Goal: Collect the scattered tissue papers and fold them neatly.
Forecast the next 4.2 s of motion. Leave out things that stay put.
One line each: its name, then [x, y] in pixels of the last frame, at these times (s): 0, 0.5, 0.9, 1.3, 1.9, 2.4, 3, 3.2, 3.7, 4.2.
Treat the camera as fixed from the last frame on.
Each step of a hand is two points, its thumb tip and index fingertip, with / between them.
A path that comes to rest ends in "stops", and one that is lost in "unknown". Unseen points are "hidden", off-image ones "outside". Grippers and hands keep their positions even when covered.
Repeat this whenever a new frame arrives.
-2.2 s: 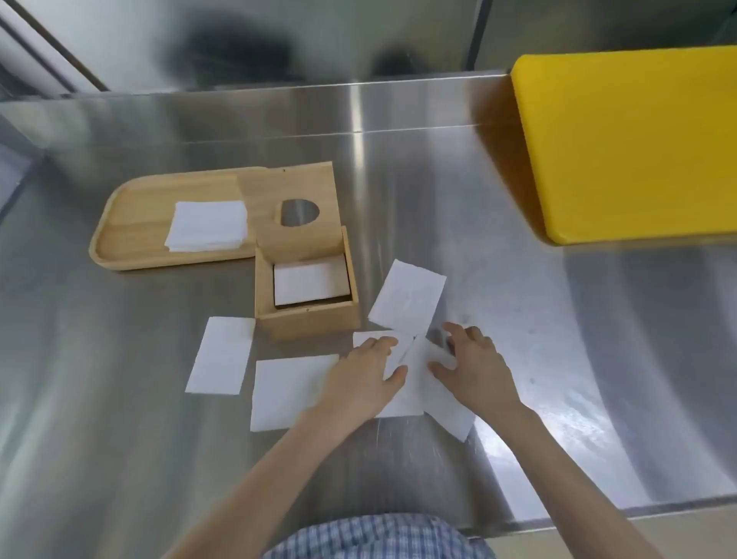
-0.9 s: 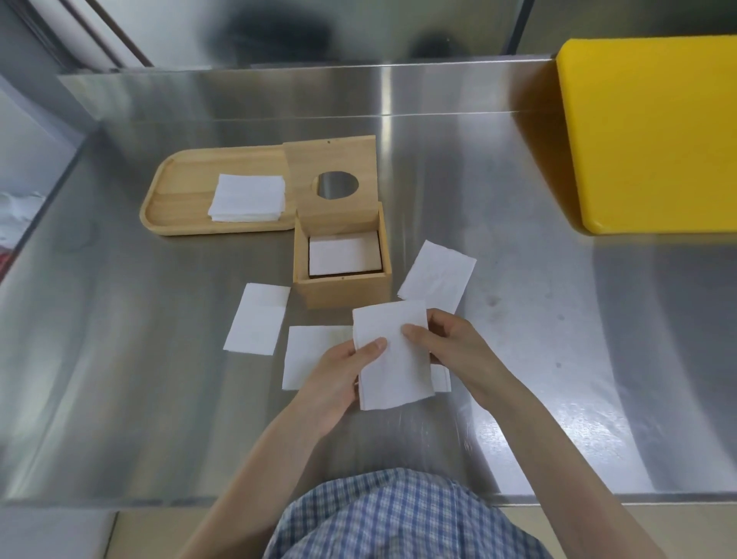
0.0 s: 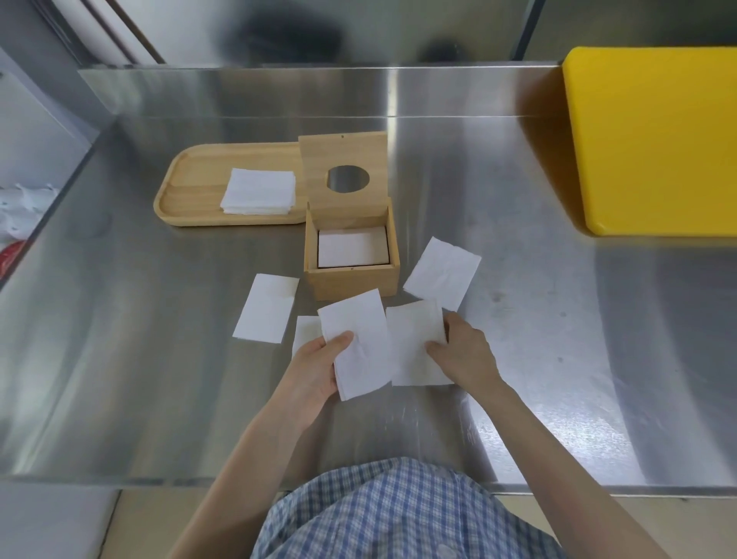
white tissue paper: [357, 345] [370, 374] hidden hidden hidden hidden hidden hidden hidden hidden
white tissue paper: [413, 343] [393, 312] [378, 345] [386, 346] [384, 336] [386, 324] [392, 334] [394, 339] hidden hidden
white tissue paper: [442, 273] [442, 273] [442, 273] [442, 273] [442, 273] [441, 272] [448, 272] [456, 279] [377, 333] [385, 340]
left hand: [350, 332]/[357, 331] [355, 329]/[373, 323] [350, 325]/[374, 322] [351, 320]/[376, 321] [367, 333]/[379, 328] [366, 326]/[374, 323] [372, 330]/[379, 328] [373, 333]/[382, 332] [366, 324]/[391, 314] [350, 314]/[380, 312]
right hand: [431, 337]/[435, 318] [398, 311]/[390, 302] [392, 329]/[386, 327] [397, 328]/[397, 337] [432, 306]/[427, 311] [447, 288]/[478, 276] [453, 282]/[448, 273] [468, 281]/[460, 276] [401, 341]/[390, 327] [400, 349]/[404, 342]

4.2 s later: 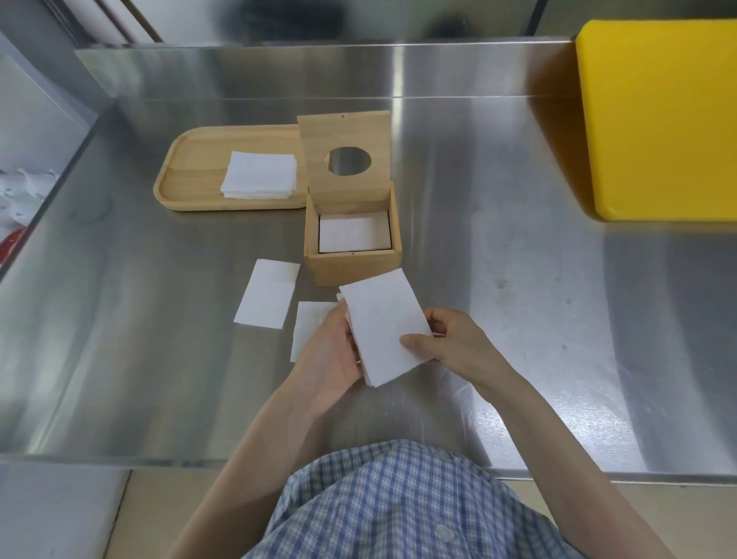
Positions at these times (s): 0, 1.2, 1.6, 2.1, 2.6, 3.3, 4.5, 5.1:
white tissue paper: [386, 326] [246, 328] [222, 315] [216, 329] hidden hidden hidden hidden
white tissue paper: [311, 326] [344, 332] [331, 333] [322, 326] [224, 317] [251, 333] [208, 322] [201, 323]
left hand: [351, 299]/[381, 298] [267, 323]/[279, 310] [247, 312]/[264, 303] [241, 325]/[257, 317] [241, 313]/[266, 308] [208, 294]/[255, 295] [200, 320]/[216, 310] [193, 322]/[208, 311]
right hand: [400, 335]/[405, 328] [351, 317]/[358, 305] [334, 319]/[342, 294] [334, 304]/[341, 309] [243, 298]/[235, 296] [267, 302]/[273, 302] [274, 301]/[297, 282] [277, 300]/[279, 291]

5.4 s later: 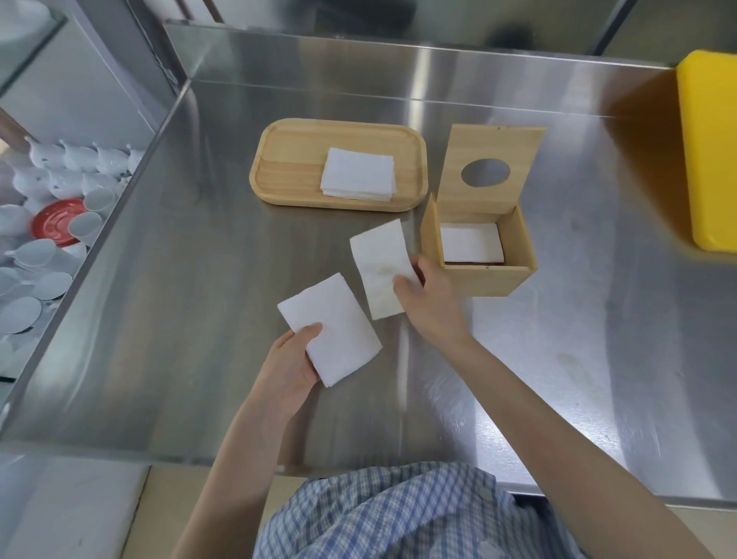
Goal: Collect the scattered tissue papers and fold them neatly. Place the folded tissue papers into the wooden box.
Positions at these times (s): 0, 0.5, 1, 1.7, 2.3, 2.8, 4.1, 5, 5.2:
white tissue paper: [330, 328] [312, 318] hidden hidden hidden hidden hidden hidden hidden
white tissue paper: [385, 269] [352, 324] [350, 330] [375, 315] [427, 317] [481, 291] [472, 243] stops
left hand: [323, 325]/[336, 318] [328, 308]/[357, 302] [343, 321]/[363, 315] [365, 314]/[379, 295] [383, 297]/[391, 295] [435, 274]/[435, 277] [440, 229]/[437, 222] [465, 252]/[447, 238] [466, 245]/[447, 243]
right hand: [397, 277]/[394, 271] [365, 327]/[364, 318] [366, 331]/[371, 329] [386, 336]/[382, 336] [455, 317]/[457, 310] [513, 280]/[512, 272] [513, 234]/[496, 231] [493, 247]/[486, 248] [493, 243]/[484, 245]

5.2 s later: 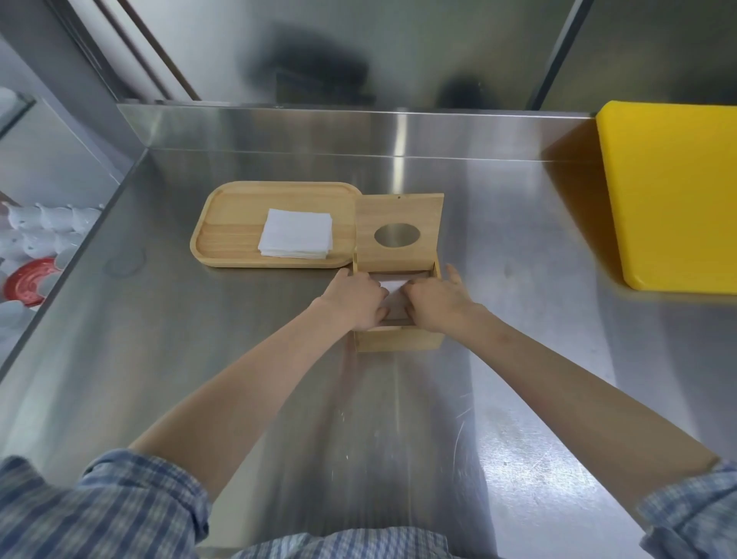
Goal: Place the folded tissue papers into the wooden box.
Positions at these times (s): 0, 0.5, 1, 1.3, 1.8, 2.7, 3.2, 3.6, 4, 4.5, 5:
white tissue paper: [393, 297] [380, 305] [380, 305] [380, 305] hidden hidden hidden hidden hidden hidden hidden
stack of white tissues: [296, 233] [296, 233] [296, 233] [293, 233] [302, 239] [296, 234] [266, 222] [291, 266] [341, 306] [389, 303] [399, 294]
left hand: [388, 302]/[376, 299] [324, 269]/[335, 260] [256, 249]/[261, 238] [246, 238]/[245, 231] [265, 230]/[252, 231] [275, 224]/[276, 228] [237, 214]/[247, 198] [260, 263]/[273, 247] [303, 299]/[321, 287] [350, 290]/[351, 287] [366, 278]/[358, 269]
right hand: [415, 298]/[411, 299] [383, 276]/[372, 267] [314, 256]/[312, 244] [299, 241]/[310, 229] [311, 235]/[341, 230] [304, 239]/[328, 232] [276, 219]/[281, 225] [311, 258]/[313, 260] [371, 295]/[375, 301] [426, 289]/[430, 289] [429, 279]/[430, 274]

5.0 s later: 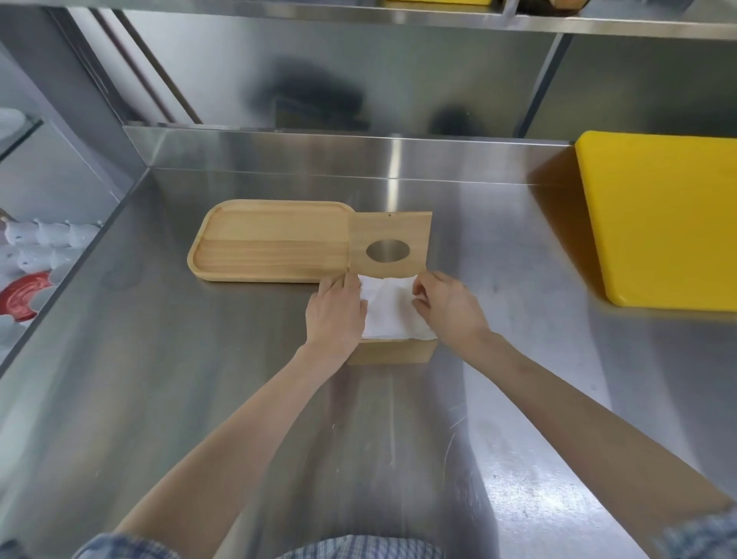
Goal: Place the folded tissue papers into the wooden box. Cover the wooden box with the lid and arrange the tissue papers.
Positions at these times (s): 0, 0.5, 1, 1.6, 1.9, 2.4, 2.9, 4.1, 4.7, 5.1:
wooden box lid with oval hole: [388, 248] [388, 248] [388, 248] [388, 248] [388, 248] [391, 251] [391, 273] [390, 304] stops
left hand: [358, 291]/[351, 283] [358, 305]/[359, 291] [379, 312]/[369, 298] [374, 293]/[374, 287] [353, 238]/[350, 227] [357, 229]/[356, 207] [353, 268]/[355, 265] [345, 346]/[355, 337] [358, 299]/[342, 292] [360, 302]/[348, 296]
right hand: [419, 293]/[420, 288] [416, 302]/[415, 295] [401, 307]/[399, 301] [401, 292]/[405, 300] [422, 242]/[422, 228] [428, 225]/[421, 210] [432, 272]/[426, 264] [430, 345]/[418, 328] [414, 311]/[407, 303] [390, 300]/[378, 298]

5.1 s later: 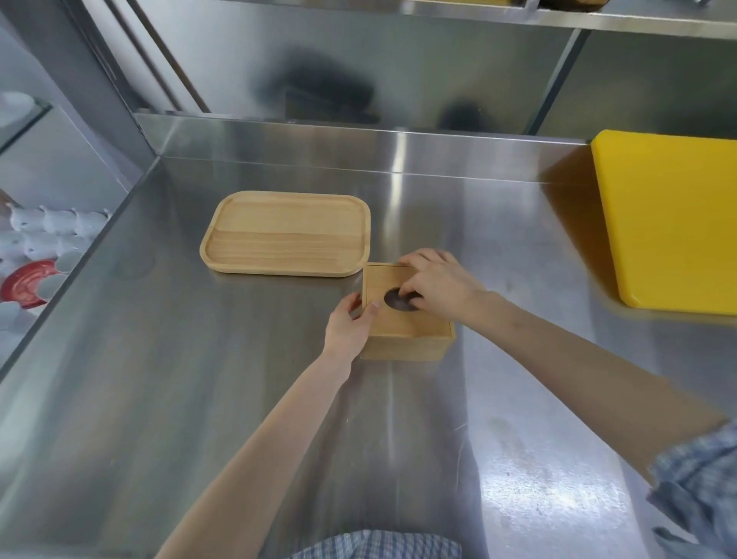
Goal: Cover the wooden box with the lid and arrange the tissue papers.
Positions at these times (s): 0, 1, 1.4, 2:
right hand: [406, 296]/[394, 293] [403, 292]/[401, 292] [412, 289]/[411, 287] [420, 285]/[421, 290]

